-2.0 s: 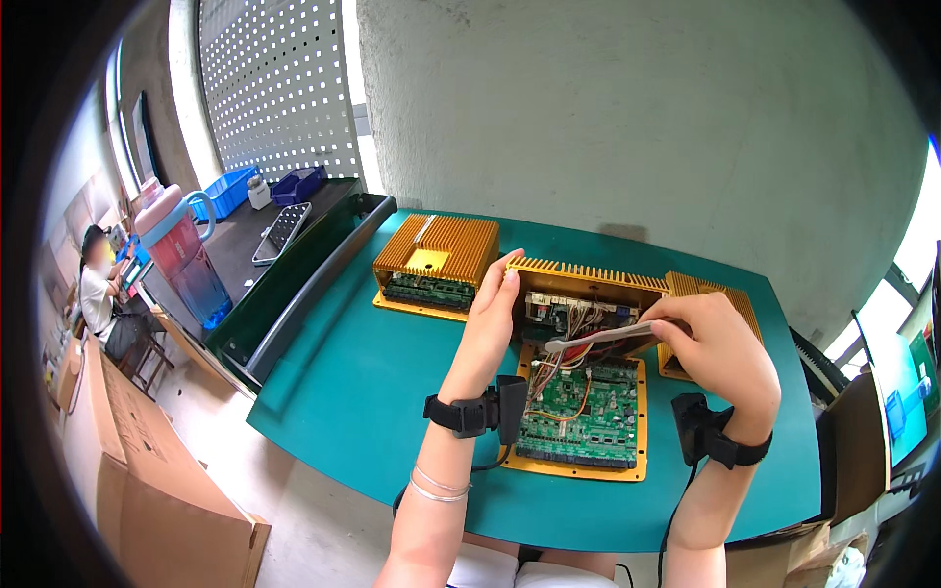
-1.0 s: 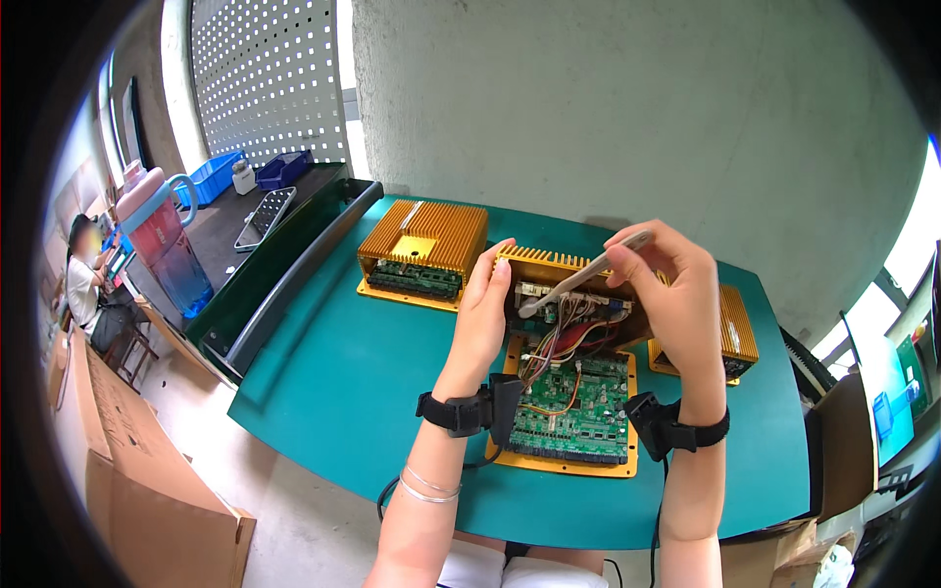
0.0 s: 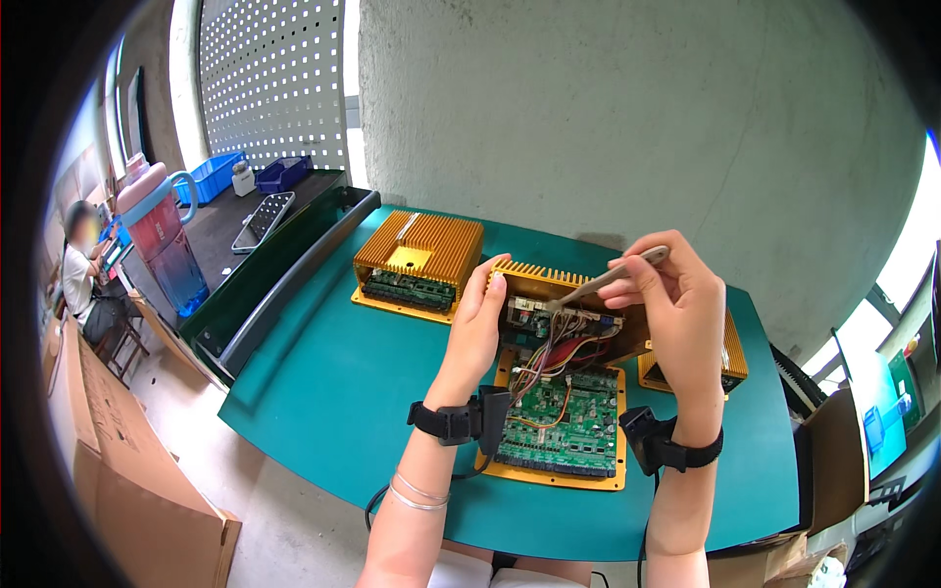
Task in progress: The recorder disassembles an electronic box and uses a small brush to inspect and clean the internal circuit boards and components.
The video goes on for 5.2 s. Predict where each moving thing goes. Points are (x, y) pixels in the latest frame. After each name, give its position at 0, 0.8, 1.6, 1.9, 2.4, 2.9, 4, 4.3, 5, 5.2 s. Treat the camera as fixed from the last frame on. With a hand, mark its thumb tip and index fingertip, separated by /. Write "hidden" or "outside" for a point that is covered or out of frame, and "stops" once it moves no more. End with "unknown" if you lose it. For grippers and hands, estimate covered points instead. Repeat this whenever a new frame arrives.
small grey brush: (606, 278) (666, 276) (655, 294) (633, 311) (590, 328) (683, 283) (670, 284) (650, 289) (652, 284) (657, 283)
right hand: (635, 256)/(630, 261) (714, 238)/(708, 245) (689, 247)/(685, 258) (657, 265)/(658, 276) (599, 299)/(603, 303) (707, 241)/(704, 252) (686, 249)/(686, 259) (660, 257)/(662, 265) (673, 250)/(672, 259) (685, 246)/(684, 258)

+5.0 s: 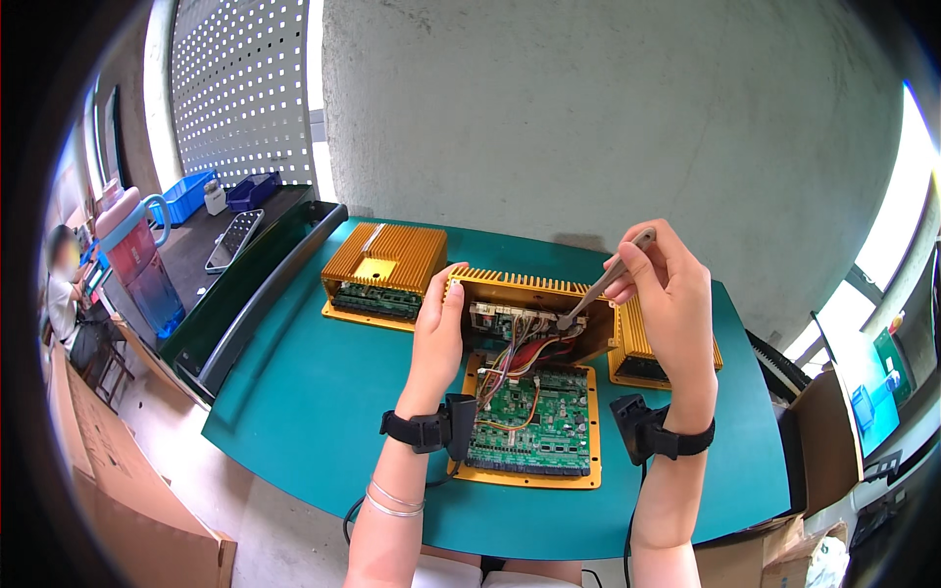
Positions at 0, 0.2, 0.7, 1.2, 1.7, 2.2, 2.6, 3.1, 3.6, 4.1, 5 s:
small grey brush: (606, 281) (612, 280) (607, 286) (584, 310) (596, 307) (607, 306) (603, 295) (567, 329) (574, 315) (559, 323) (547, 327)
right hand: (625, 245)/(625, 254) (639, 240)/(638, 252) (627, 245)/(626, 257) (597, 284)/(595, 290) (614, 281)/(615, 288) (625, 275)/(626, 284) (617, 271)/(622, 275) (576, 325)/(571, 317) (585, 313)/(581, 314) (571, 315)/(570, 316) (563, 320)/(564, 323)

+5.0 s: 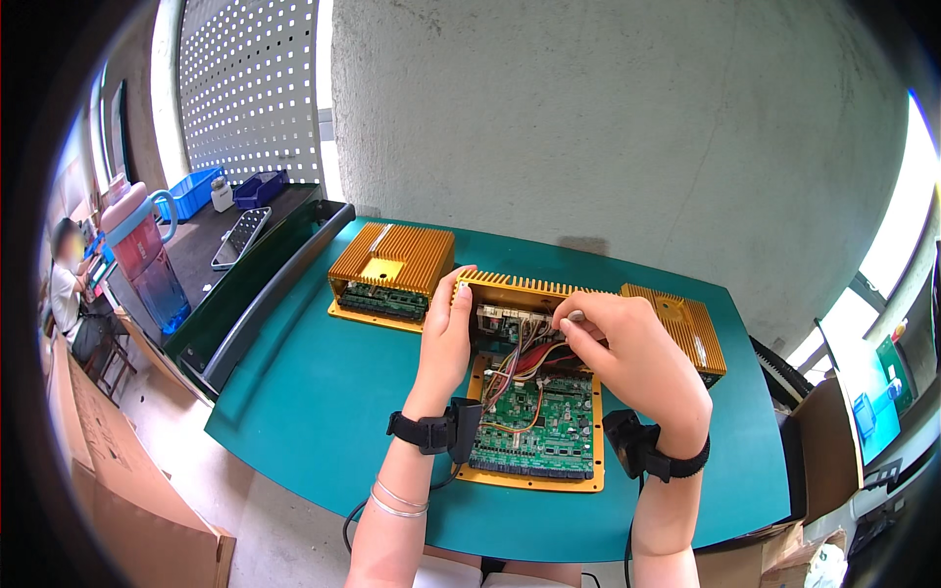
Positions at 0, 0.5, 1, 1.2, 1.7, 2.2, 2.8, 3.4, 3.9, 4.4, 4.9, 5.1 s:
small grey brush: (556, 331) (545, 347) (592, 320) (587, 303) (522, 334) (513, 336) (523, 327) (524, 324) (505, 339) (512, 337) (521, 335) (523, 328)
right hand: (572, 325)/(572, 327) (547, 348)/(542, 344) (603, 310)/(603, 310) (603, 299)/(599, 297) (532, 333)/(529, 322) (511, 332)/(512, 324) (527, 317)/(533, 316) (531, 317)/(532, 314) (505, 338)/(497, 331) (504, 346)/(500, 344) (523, 327)/(526, 329) (535, 318)/(536, 321)

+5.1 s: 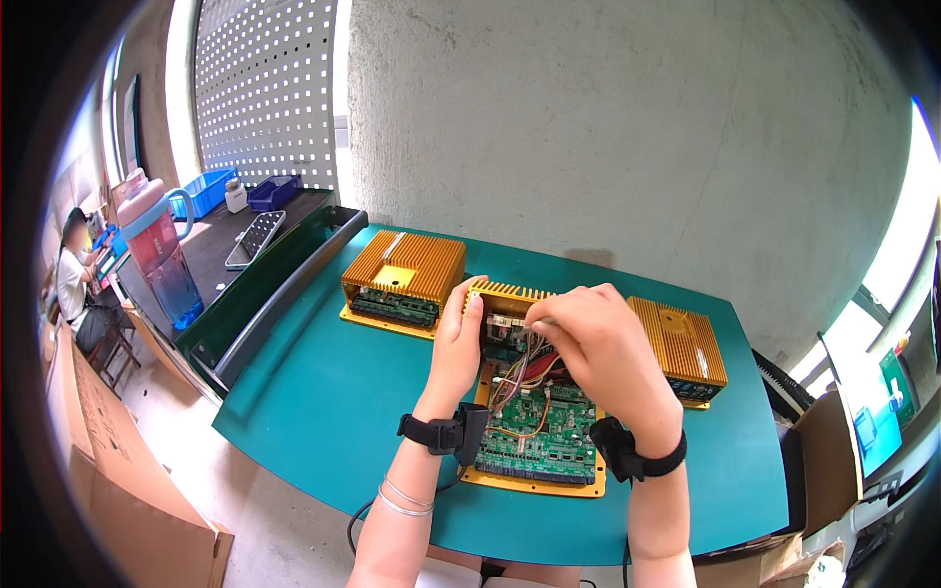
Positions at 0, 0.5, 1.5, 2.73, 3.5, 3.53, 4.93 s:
small grey brush: (534, 335) (520, 321) (538, 314) (536, 316) (559, 307) (556, 307) (553, 316)
right hand: (545, 326)/(546, 329) (532, 326)/(531, 318) (562, 303)/(560, 299) (555, 306)/(558, 301) (585, 288)/(586, 290) (582, 289)/(582, 291) (575, 303)/(578, 301)

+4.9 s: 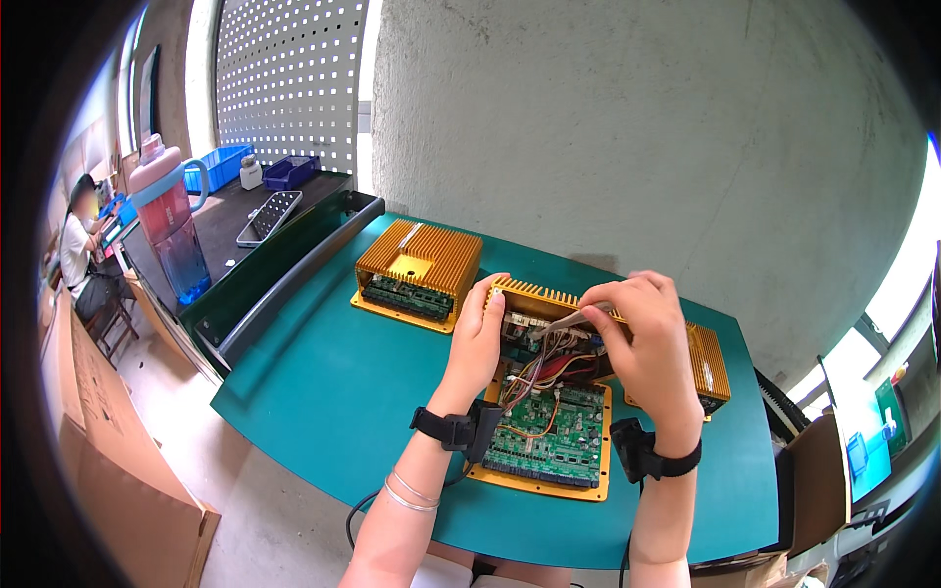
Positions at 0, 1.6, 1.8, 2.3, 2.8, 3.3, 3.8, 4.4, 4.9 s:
small grey brush: (572, 319) (530, 331) (550, 321) (583, 321) (555, 335) (548, 346) (582, 323) (548, 347) (608, 318)
right hand: (594, 308)/(597, 306) (542, 320)/(549, 321) (574, 300)/(577, 305) (600, 299)/(606, 305) (564, 322)/(570, 321) (557, 333)/(560, 333) (598, 319)/(599, 314) (555, 340)/(557, 339) (632, 303)/(634, 305)

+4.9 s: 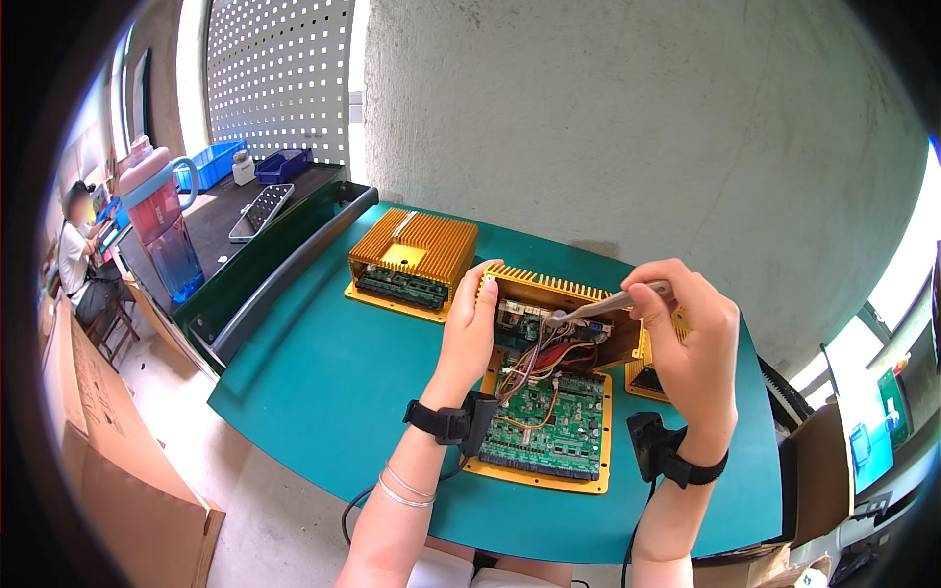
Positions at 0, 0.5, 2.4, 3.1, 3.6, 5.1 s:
small grey brush: (609, 304) (599, 313) (587, 316) (582, 323) (566, 326) (582, 325)
right hand: (634, 288)/(636, 291) (619, 304)/(624, 302) (606, 307)/(604, 299) (593, 319)/(597, 317) (571, 320)/(578, 324) (602, 316)/(601, 310)

